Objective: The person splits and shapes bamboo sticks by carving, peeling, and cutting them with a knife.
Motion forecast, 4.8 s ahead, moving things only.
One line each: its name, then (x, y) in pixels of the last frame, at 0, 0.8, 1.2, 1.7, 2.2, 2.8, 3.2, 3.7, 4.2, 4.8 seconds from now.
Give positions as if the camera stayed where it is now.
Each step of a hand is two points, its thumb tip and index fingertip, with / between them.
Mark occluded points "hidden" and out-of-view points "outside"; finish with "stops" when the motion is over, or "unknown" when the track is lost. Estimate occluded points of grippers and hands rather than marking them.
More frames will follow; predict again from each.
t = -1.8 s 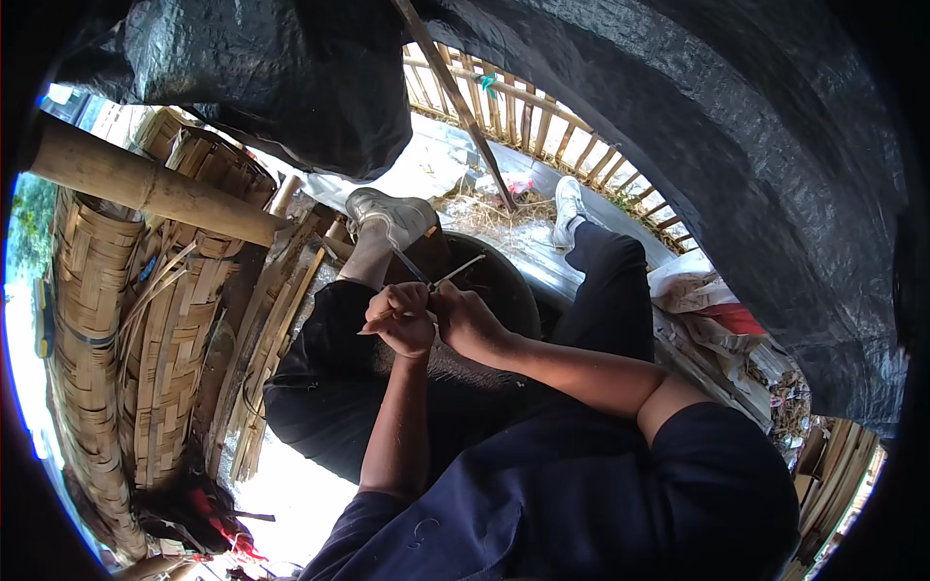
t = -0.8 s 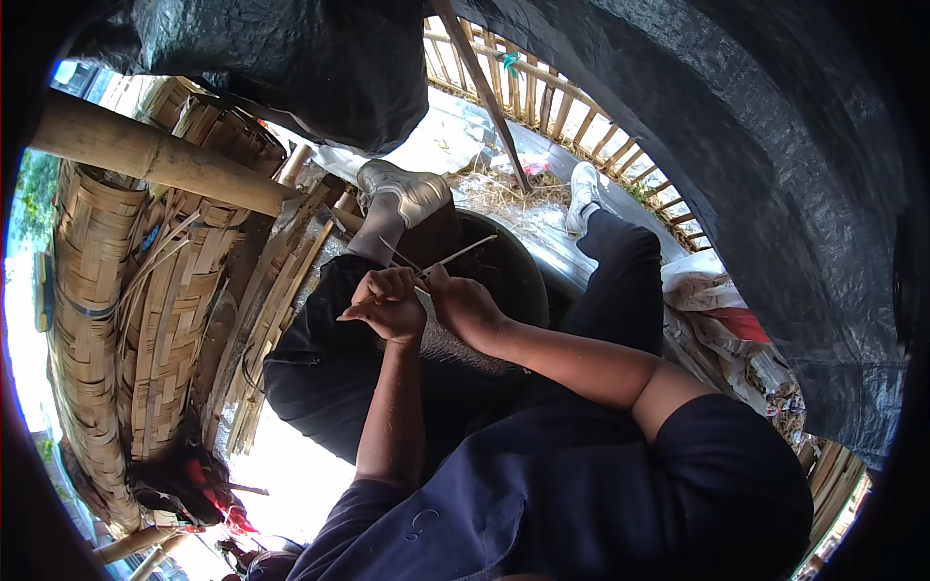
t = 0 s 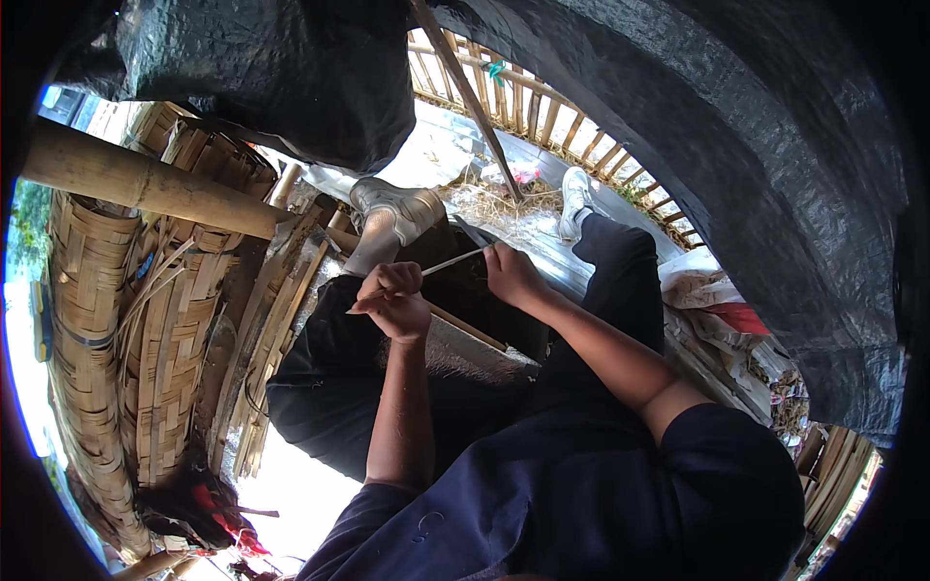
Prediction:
thin bamboo stick: (432, 270) (431, 275) (436, 264) (428, 271) (430, 265) (419, 272) (416, 271) (430, 261) (416, 256) (417, 256)
knife with green handle: (478, 241) (474, 257) (493, 257) (503, 251) (407, 264) (452, 255) (429, 260) (454, 247) (429, 251) (420, 262)
left hand: (346, 313)/(391, 296) (340, 322)/(387, 306) (341, 319)/(386, 301) (334, 317)/(381, 301) (329, 309)/(371, 285) (337, 306)/(368, 288) (329, 312)/(372, 291) (349, 313)/(390, 286) (311, 306)/(352, 291) (307, 307)/(353, 293)
right hand: (489, 249)/(496, 258) (479, 268)/(489, 268) (506, 268)/(509, 267) (504, 258)/(511, 258) (421, 284)/(427, 276) (466, 270)/(468, 261) (443, 284)/(449, 273) (465, 270)/(470, 265) (447, 272)/(449, 263) (435, 282)/(437, 270)

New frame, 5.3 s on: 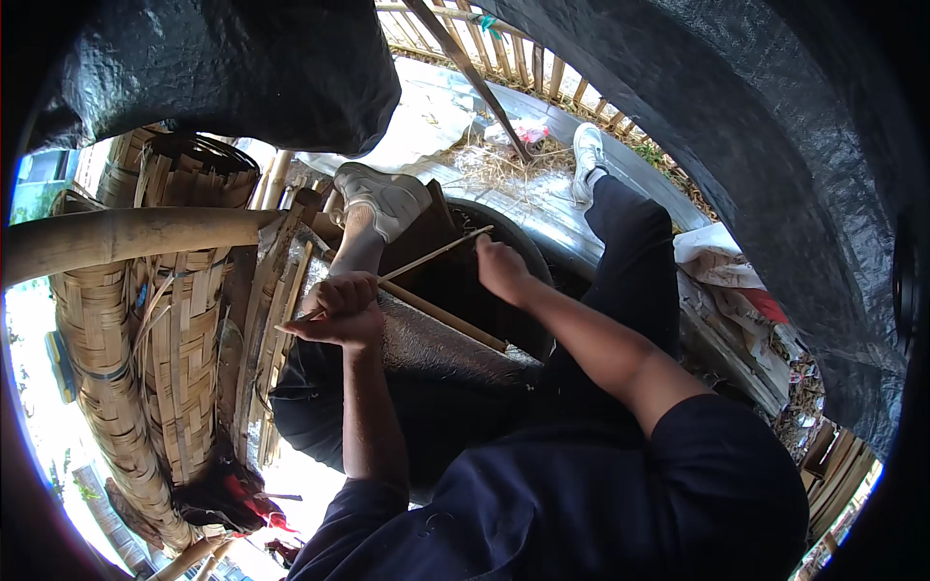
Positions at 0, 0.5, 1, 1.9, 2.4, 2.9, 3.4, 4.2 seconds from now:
thin bamboo stick: (394, 273) (387, 266) (384, 267) (370, 277) (388, 270) (376, 283) (393, 276) (386, 281)
knife with green handle: (475, 234) (482, 230) (478, 236) (422, 267) (493, 235) (437, 246) (496, 240) (486, 224)
left hand: (278, 334)/(332, 312) (267, 323)/(321, 305) (265, 323)/(318, 302) (258, 328)/(308, 311) (273, 314)/(330, 298) (267, 332)/(322, 313) (285, 321)/(343, 303) (305, 341)/(365, 312)
right hand: (477, 259)/(479, 251) (487, 252)/(489, 247) (483, 255)/(486, 251) (445, 281)/(447, 276) (500, 248)/(504, 245) (463, 263)/(465, 260) (501, 240)/(509, 243) (502, 235)/(504, 233)

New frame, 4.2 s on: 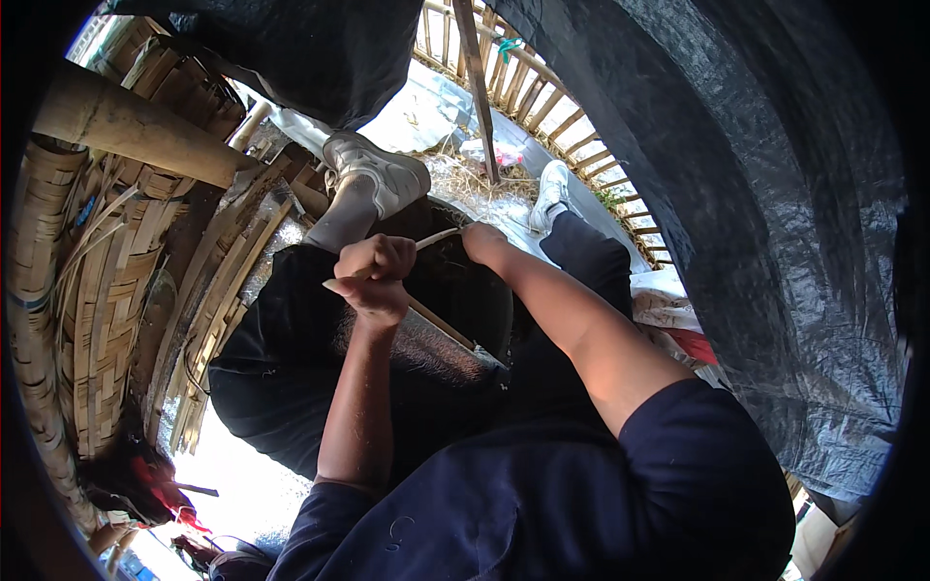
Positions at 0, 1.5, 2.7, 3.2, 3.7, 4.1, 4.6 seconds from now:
thin bamboo stick: (421, 244) (403, 245) (396, 236) (401, 235) (431, 247) (439, 260) (456, 267)
knife with green handle: (459, 228) (472, 233) (455, 227) (463, 229) (469, 233) (483, 246) (486, 243)
left hand: (318, 291)/(375, 276) (306, 293)/(365, 280) (294, 280)/(356, 267) (302, 280)/(360, 268) (348, 295)/(394, 288) (360, 302)/(401, 290) (395, 307)/(421, 293)
right hand: (474, 241)/(474, 240) (480, 242)/(482, 239) (470, 238)/(471, 235) (474, 235)/(476, 236) (476, 245)/(476, 237) (492, 269)/(494, 259) (496, 268)/(500, 260)

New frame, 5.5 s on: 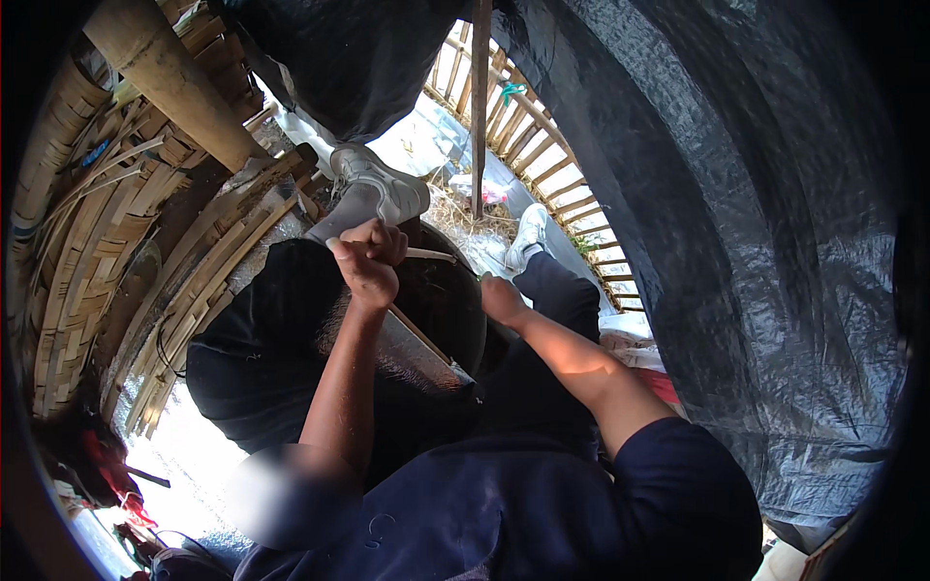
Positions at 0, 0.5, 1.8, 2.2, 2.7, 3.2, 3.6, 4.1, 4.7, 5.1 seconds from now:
thin bamboo stick: (413, 253) (433, 253) (448, 238) (437, 239) (457, 236) (449, 238) (477, 253) (423, 277) (352, 285) (356, 268)
knife with green handle: (477, 276) (468, 273) (453, 258) (457, 259) (453, 255) (453, 260) (460, 262) (466, 280) (461, 274) (506, 246)
left hand: (318, 244)/(366, 257) (347, 247)/(388, 267) (366, 261)/(403, 272) (351, 256)/(395, 268) (391, 268)/(417, 275) (359, 261)/(397, 269) (400, 275)/(420, 284) (301, 268)/(361, 283) (170, 307)/(239, 298) (169, 294)/(227, 291)
right hand: (486, 294)/(487, 287) (470, 283)/(477, 288) (467, 269)/(467, 270) (470, 265)/(470, 265) (463, 261)/(464, 264) (465, 267)/(466, 267) (462, 276)/(464, 270) (465, 291)/(467, 293) (472, 269)/(468, 288) (502, 251)/(505, 268)

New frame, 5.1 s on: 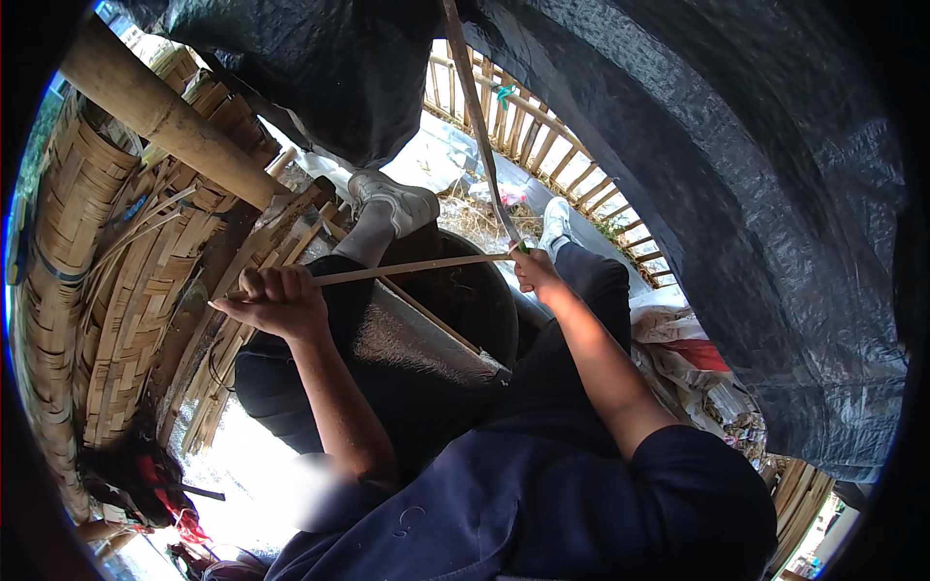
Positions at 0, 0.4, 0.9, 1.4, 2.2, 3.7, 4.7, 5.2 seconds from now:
thin bamboo stick: (372, 272) (410, 209) (366, 201) (386, 206) (409, 219) (397, 169) (422, 255) (411, 259)
knife with green handle: (516, 237) (559, 219) (535, 234) (461, 268) (468, 281) (486, 265) (502, 297) (511, 283)
left hand: (210, 306)/(259, 298) (317, 215)/(351, 189) (384, 212)/(400, 198) (396, 215)/(412, 203) (409, 214)/(424, 204) (432, 216)/(438, 201) (356, 208)/(389, 195) (359, 236)/(392, 220)
right hand: (513, 242)/(519, 258) (548, 232)/(553, 245) (517, 245)/(506, 257) (459, 286)/(468, 281) (460, 291)/(473, 303) (474, 278)/(472, 278) (491, 308)/(492, 303) (505, 292)/(507, 294)

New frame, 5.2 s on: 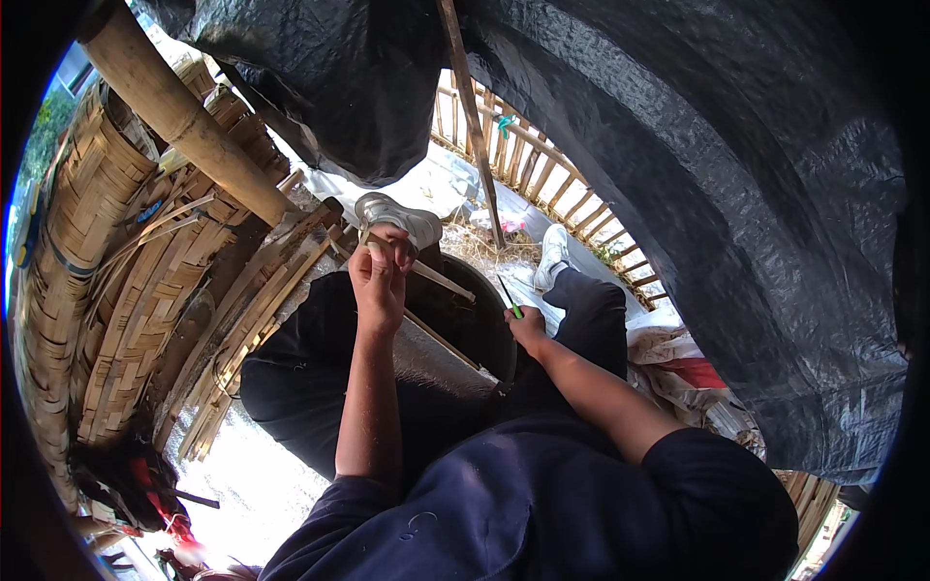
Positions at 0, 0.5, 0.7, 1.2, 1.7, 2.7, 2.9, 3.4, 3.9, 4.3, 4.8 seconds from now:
thin bamboo stick: (421, 269) (440, 269) (452, 267) (441, 272) (442, 262) (436, 268) (424, 274) (444, 267) (420, 274) (419, 275) hidden
knife with green handle: (511, 304) (503, 293) (511, 281) (447, 278) (472, 282) (465, 287) (441, 285) (485, 294) (458, 292) (430, 292) (484, 299)
left hand: (375, 245)/(404, 233) (387, 264)/(422, 273) (384, 250)/(413, 279) (339, 281)/(388, 293) (343, 256)/(383, 278) (337, 261)/(375, 282) (325, 269)/(364, 290) (347, 253)/(383, 280) (319, 265)/(358, 285) (316, 266)/(356, 285) unknown
right hand: (505, 312)/(507, 315) (502, 298)/(501, 310) (512, 285)/(505, 298) (453, 291)/(459, 296) (475, 290)/(477, 296) (461, 305)/(464, 308) (447, 296)/(452, 308) (487, 299)/(489, 309) (463, 299)/(467, 311) (440, 303)/(449, 307) (484, 304)/(485, 313)

